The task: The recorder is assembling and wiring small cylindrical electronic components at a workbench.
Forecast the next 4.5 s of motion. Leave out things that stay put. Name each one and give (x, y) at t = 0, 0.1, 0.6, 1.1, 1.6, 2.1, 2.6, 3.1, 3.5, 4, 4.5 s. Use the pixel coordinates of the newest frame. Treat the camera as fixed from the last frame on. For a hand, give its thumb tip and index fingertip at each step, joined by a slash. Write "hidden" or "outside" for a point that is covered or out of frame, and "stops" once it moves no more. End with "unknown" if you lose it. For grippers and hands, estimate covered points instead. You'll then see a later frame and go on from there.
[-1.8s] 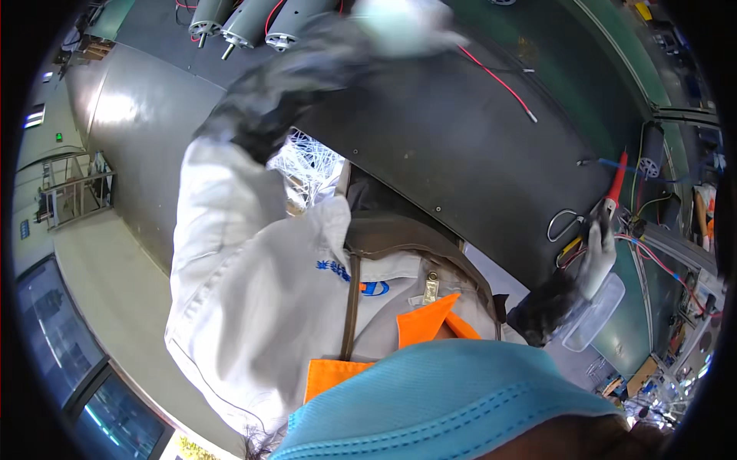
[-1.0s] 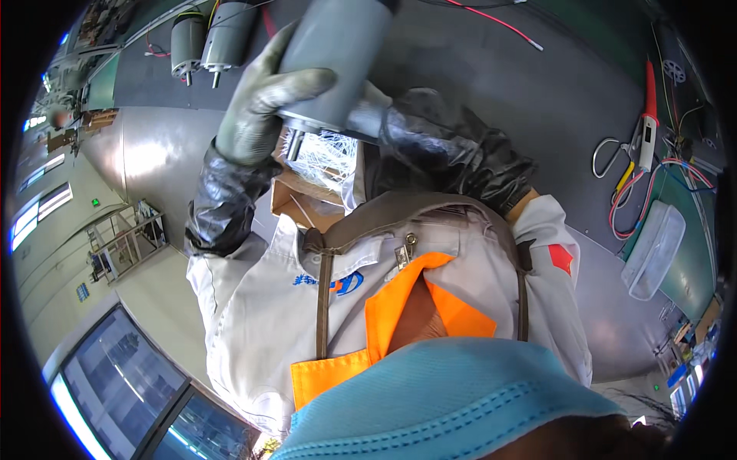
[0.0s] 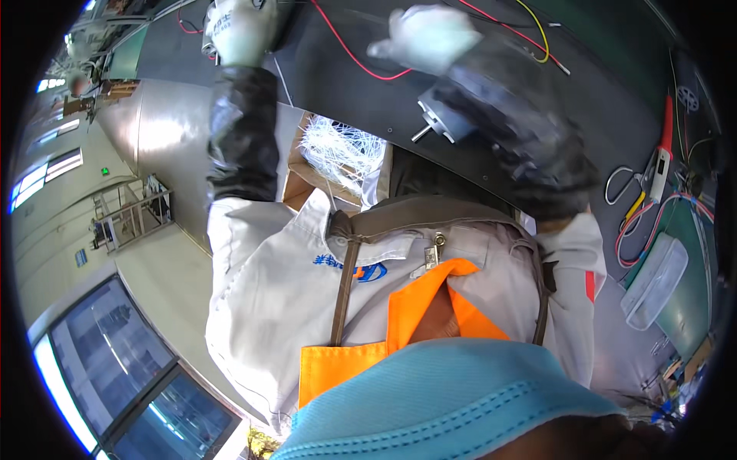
grey cylindrical motor with wires: (455, 109) (455, 109) (514, 80) (490, 92) (462, 90) (443, 81) (446, 89) (464, 121) (471, 129) (472, 132) (474, 146)
white zip tie: hidden hidden hidden hidden hidden hidden hidden hidden hidden (649, 246) (585, 163)
left hand: (270, 7)/outside (266, 35)/(232, 1) (263, 35)/outside outside (463, 80)/(428, 25) (459, 52)/(456, 68) (457, 40)/(443, 50) (490, 81)/(472, 66) (505, 87)/(473, 89) (481, 75)/(452, 97) (488, 108)/(447, 106)
right hand: (384, 56)/(407, 36) (374, 94)/(394, 65) (510, 148)/(483, 127) (515, 193)/(508, 166) (501, 32)/outside (378, 143)/(374, 133) (679, 252)/(680, 251) (666, 229)/(670, 235) (665, 247)/(667, 242) (675, 226)/(681, 217) (653, 196)/(658, 179)

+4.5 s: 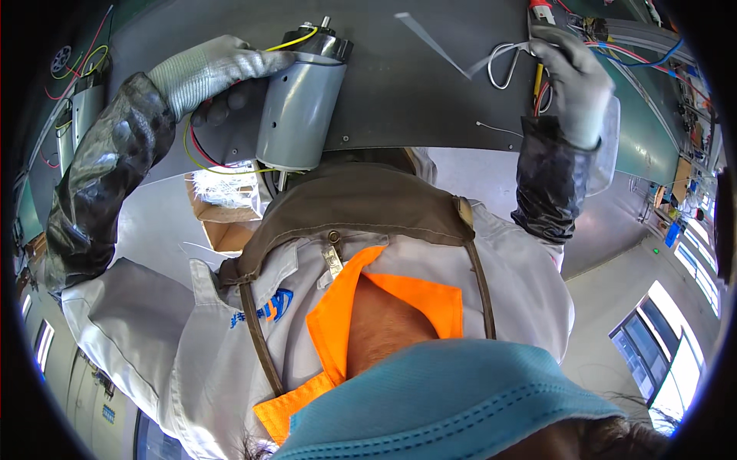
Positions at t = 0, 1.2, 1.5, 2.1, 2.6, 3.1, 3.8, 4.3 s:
grey cylindrical motor with wires: (302, 106) (309, 119) (313, 115) (335, 117) (346, 105) (348, 104) (319, 122) (326, 116)
white zip tie: (443, 52) (305, 26) (321, 27) (347, 31) (365, 41) (364, 45) (367, 40) (222, 55)
white zip tie: (493, 58) hidden hidden hidden (362, 32) (357, 32) (359, 30) (396, 33)
left hand: (285, 60)/(251, 85) (296, 44)/(300, 44) (306, 47)/(307, 46) (336, 53)/(338, 32) (337, 64)/(331, 42) (338, 78)/(334, 55) (305, 81)/(326, 59) (339, 83)/(346, 47)
right hand: (548, 47)/(545, 27) (336, 26)/(323, 20) (341, 19)/outside (361, 30)/(355, 23) (399, 27)/(389, 27) (391, 32)/(383, 32) (375, 12)/(366, 22) (532, 42)/(534, 35)

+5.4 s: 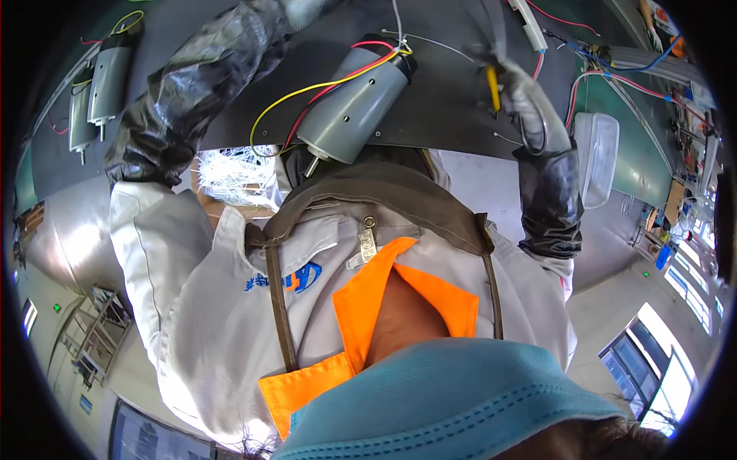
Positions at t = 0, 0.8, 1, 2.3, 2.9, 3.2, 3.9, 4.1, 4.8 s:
grey cylindrical motor with wires: (355, 103) (355, 90) outside hidden hidden hidden hidden hidden hidden
red and white test probe: (526, 21) (526, 21) (526, 21) (526, 21) (526, 21) (526, 21) outside outside (580, 40)
blue test lead with clip: (639, 67) (639, 67) (639, 67) (554, 184) (545, 195) (550, 174) (554, 119) (565, 121) (584, 97)
left hand: outside (335, 127)/(325, 66) outside (360, 18)/(374, 24) (370, 30)/(384, 36) (390, 39)/(392, 40) (337, 29)/(352, 22) (348, 18)/(368, 19) outside/(394, 6)
right hand: (501, 82)/(486, 54) (381, 84)/(377, 91) outside (420, 76)/(408, 31) (415, 81)/(417, 30) (417, 73)/(413, 27) outside outside (500, 81)/(501, 25)

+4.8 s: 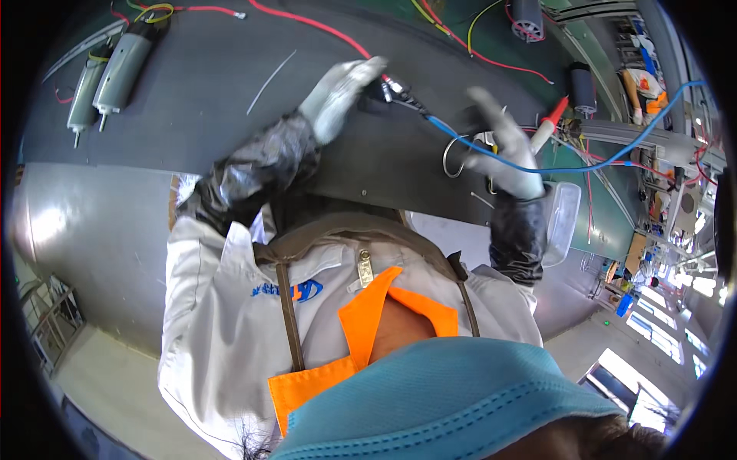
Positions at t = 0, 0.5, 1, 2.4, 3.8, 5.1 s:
grey cylindrical motor with wires: hidden hidden hidden (273, 118) (311, 153) (317, 169)
blue test lead with clip: (541, 170) (603, 134) stops
white zip tie: (431, 120) (431, 120) (431, 120) (431, 120) (302, 120) (341, 89)
left hand: (370, 62)/(391, 75) (216, 65)/(197, 64) (269, 183)/(276, 170) (267, 64)/(242, 112) (287, 97)/(273, 128) (326, 102)/(325, 95)
right hand: (469, 153)/(479, 103) (435, 13)/outside outside (191, 282)/(195, 274) (332, 159)/(319, 141) (352, 99)/(343, 70)

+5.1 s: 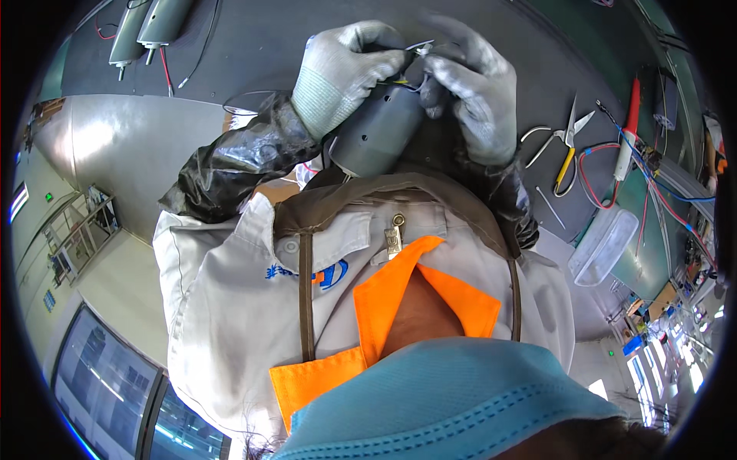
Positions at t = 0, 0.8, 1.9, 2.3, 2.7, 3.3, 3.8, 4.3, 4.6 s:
grey cylindrical motor with wires: (378, 129) (389, 135) (376, 132) (382, 120) (386, 118) (386, 118) (410, 114) hidden hidden
scissors with yellow handle: (564, 143) (564, 143) (564, 143) (566, 134) (474, 146) (460, 117) (555, 130) stops
white zip tie: (419, 46) (421, 71) (474, 65) (491, 64) (438, 54) (444, 43) hidden hidden hidden
left hand: (400, 58)/(400, 50) (403, 63)/(409, 41) (387, 93)/(416, 75) (380, 93)/(401, 58) (473, 31)/(468, 46) outside/(460, 12) (392, 156)/(402, 88) outside (336, 108)/(351, 96)
right hand: (430, 63)/(423, 27) (433, 63)/(436, 47) (444, 25)/(440, 5) (549, 124)/(581, 117) (474, 181)/(490, 151) (450, 149)/(492, 113) (439, 116)/(439, 107) (493, 136)/(488, 110) (635, 193)/(647, 183)

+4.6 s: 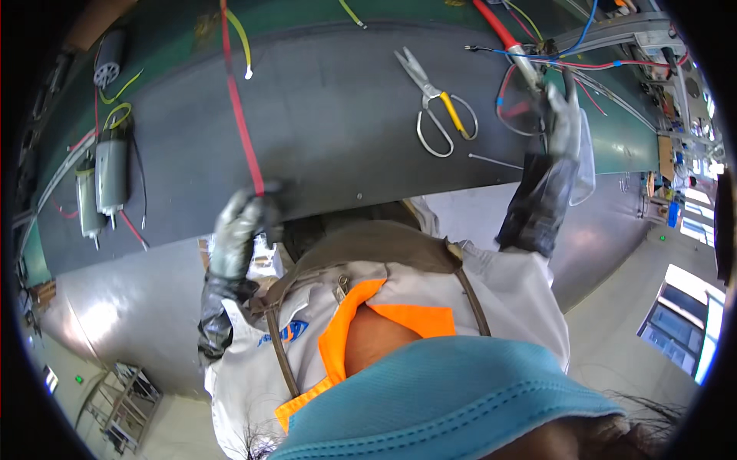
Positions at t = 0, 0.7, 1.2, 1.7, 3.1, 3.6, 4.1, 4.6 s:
red and white test probe: (508, 43) (508, 43) (508, 43) (508, 43) (453, 18) (511, 58) stops
blue test lead with clip: (558, 53) (422, 264) (417, 259) (462, 119) (452, 122) (532, 193) outside outside
left hand: (259, 197)/(270, 183) (283, 127)/(304, 115) (288, 130)/(311, 118) (296, 122)/(309, 103) (275, 120)/(297, 104) (285, 72)/(293, 89) (210, 33)/(207, 35) (220, 38)/(218, 35)
right hand: (545, 88)/(552, 71) (355, 156)/(337, 112) (346, 150)/(336, 106) (382, 115)/(369, 73) (482, 45)/(480, 22) (417, 135)/(384, 104) outside outside

